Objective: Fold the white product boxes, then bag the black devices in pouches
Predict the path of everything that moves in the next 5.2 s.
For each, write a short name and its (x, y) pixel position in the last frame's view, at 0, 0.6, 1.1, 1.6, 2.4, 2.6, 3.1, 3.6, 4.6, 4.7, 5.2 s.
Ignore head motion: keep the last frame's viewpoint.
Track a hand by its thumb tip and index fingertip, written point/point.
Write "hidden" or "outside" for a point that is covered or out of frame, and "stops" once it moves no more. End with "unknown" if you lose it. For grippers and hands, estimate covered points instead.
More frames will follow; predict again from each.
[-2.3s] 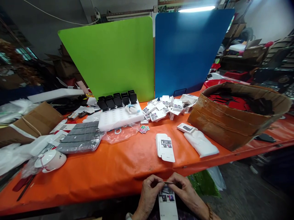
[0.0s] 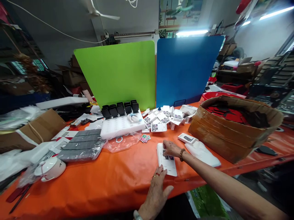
white printed product box: (168, 160) (166, 187) (160, 187) (162, 192) (172, 216) (172, 216) (173, 218) outside hidden hidden hidden
white printed product box: hidden (168, 157) (168, 157) (168, 157) (168, 157) (168, 157) (168, 157) (168, 157) (169, 159) (169, 159) (166, 171)
left hand: (167, 187)/(165, 170) (160, 177)/(159, 166) (160, 177)/(163, 173) (160, 183)/(153, 172) (169, 197)/(167, 198) (169, 196)/(167, 192) (169, 196)/(168, 198) (172, 206)/(169, 209) (167, 191)/(167, 173) (167, 190)/(166, 173) (158, 170)/(158, 158)
right hand: (167, 153)/(165, 150) (162, 174)/(166, 171) (162, 176)/(164, 169) (168, 196)/(168, 183) (172, 196)/(177, 199) (170, 196)/(172, 197) (171, 197)/(174, 204) (172, 208)/(172, 212) (166, 156)/(166, 150) (165, 156)/(165, 149) (164, 159)/(166, 158)

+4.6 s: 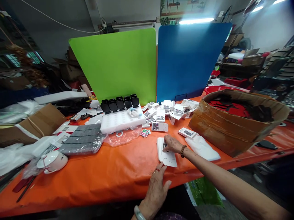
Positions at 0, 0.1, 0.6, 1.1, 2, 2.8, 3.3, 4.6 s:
white printed product box: (168, 153) (168, 153) (165, 164) (164, 177) (163, 194) (166, 209) (166, 209) hidden
left hand: (166, 183)/(166, 167) (166, 182)/(166, 167) (157, 163)/(158, 152) (159, 175)/(156, 161) (160, 184)/(153, 171) (163, 187)/(161, 183) (163, 190)/(160, 188) (167, 176)/(166, 164)
right hand: (165, 150)/(165, 144) (165, 150)/(165, 144) (164, 153)/(166, 152) (157, 164)/(161, 162) (168, 189)/(167, 173) (164, 188)/(165, 186) (165, 189)/(166, 193) (163, 135)/(164, 133)

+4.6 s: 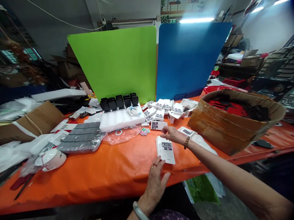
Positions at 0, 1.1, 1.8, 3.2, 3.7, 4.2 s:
white printed product box: (166, 150) (165, 169) (153, 172) (171, 206) (171, 206) (171, 209)
left hand: (166, 174)/(165, 162) (157, 166)/(155, 155) (152, 166)/(152, 163) (167, 186)/(163, 182) (166, 186)/(164, 186) (168, 194)/(165, 194)
right hand: (162, 134)/(163, 132) (160, 159)/(163, 158) (160, 172)/(164, 171) (168, 185)/(169, 185) (169, 185)/(172, 191) (170, 195)/(171, 197)

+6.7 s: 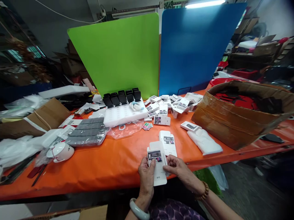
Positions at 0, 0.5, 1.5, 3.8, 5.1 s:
white printed product box: (157, 163) (170, 187) (171, 197) hidden hidden
white printed product box: (169, 144) (169, 144) (169, 144) (169, 144) (157, 165)
left hand: (156, 159)/(155, 156) (168, 181)/(164, 169) (168, 178)/(166, 176) unknown
right hand: (163, 165)/(167, 165) (173, 184)/(171, 169) (170, 179)/(171, 182) (169, 142)/(168, 136) (163, 160)/(165, 152)

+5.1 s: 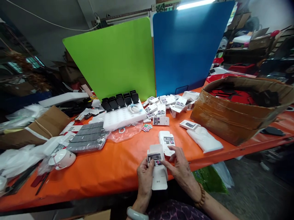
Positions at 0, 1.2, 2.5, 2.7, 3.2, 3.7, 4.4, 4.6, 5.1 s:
white printed product box: (157, 167) (168, 195) (170, 196) (167, 142) hidden hidden hidden hidden hidden
white printed product box: (168, 143) (168, 143) (168, 143) (168, 143) (168, 144) (169, 147) (162, 167) (157, 163) (168, 183)
left hand: (155, 159)/(156, 157) (165, 178)/(161, 180) (166, 177)/(163, 177) (157, 161)/(157, 161) (168, 168)/(168, 154) (160, 154)/(159, 144) (160, 162)/(161, 154) (158, 161)/(158, 157) (165, 176)/(158, 164)
right hand: (162, 161)/(164, 152) (168, 177)/(171, 177) (168, 179)/(170, 181) (171, 134)/(173, 133) (165, 142)/(165, 137) (165, 140)/(166, 137) (158, 156)/(161, 153) (162, 159)/(164, 154) (172, 181)/(170, 163)

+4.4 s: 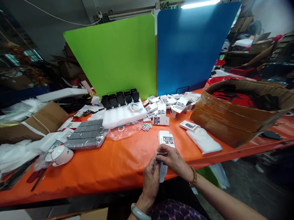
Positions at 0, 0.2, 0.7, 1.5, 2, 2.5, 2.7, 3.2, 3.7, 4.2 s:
white printed product box: (162, 166) (158, 163) (167, 182) (171, 196) (170, 194) (170, 187) (169, 139) hidden hidden hidden
white printed product box: (167, 141) (167, 141) (167, 141) (167, 141) (167, 141) (167, 141) (168, 142) (168, 144) (169, 145) (165, 160)
left hand: (160, 162)/(161, 154) (158, 161)/(158, 157) (165, 176)/(157, 164) (166, 177)/(166, 179) (167, 176)/(165, 178) (166, 175)/(162, 175) (156, 160)/(154, 161) (166, 164)/(164, 151) (162, 157)/(161, 146) (162, 160)/(156, 148)
right hand: (159, 155)/(161, 153) (162, 159)/(164, 154) (171, 180)/(170, 163) (170, 178)/(170, 182) (168, 175)/(171, 180) (169, 177)/(172, 178) (172, 130)/(176, 130) (166, 140)/(166, 136) (166, 140)/(166, 135) (160, 151)/(164, 148)

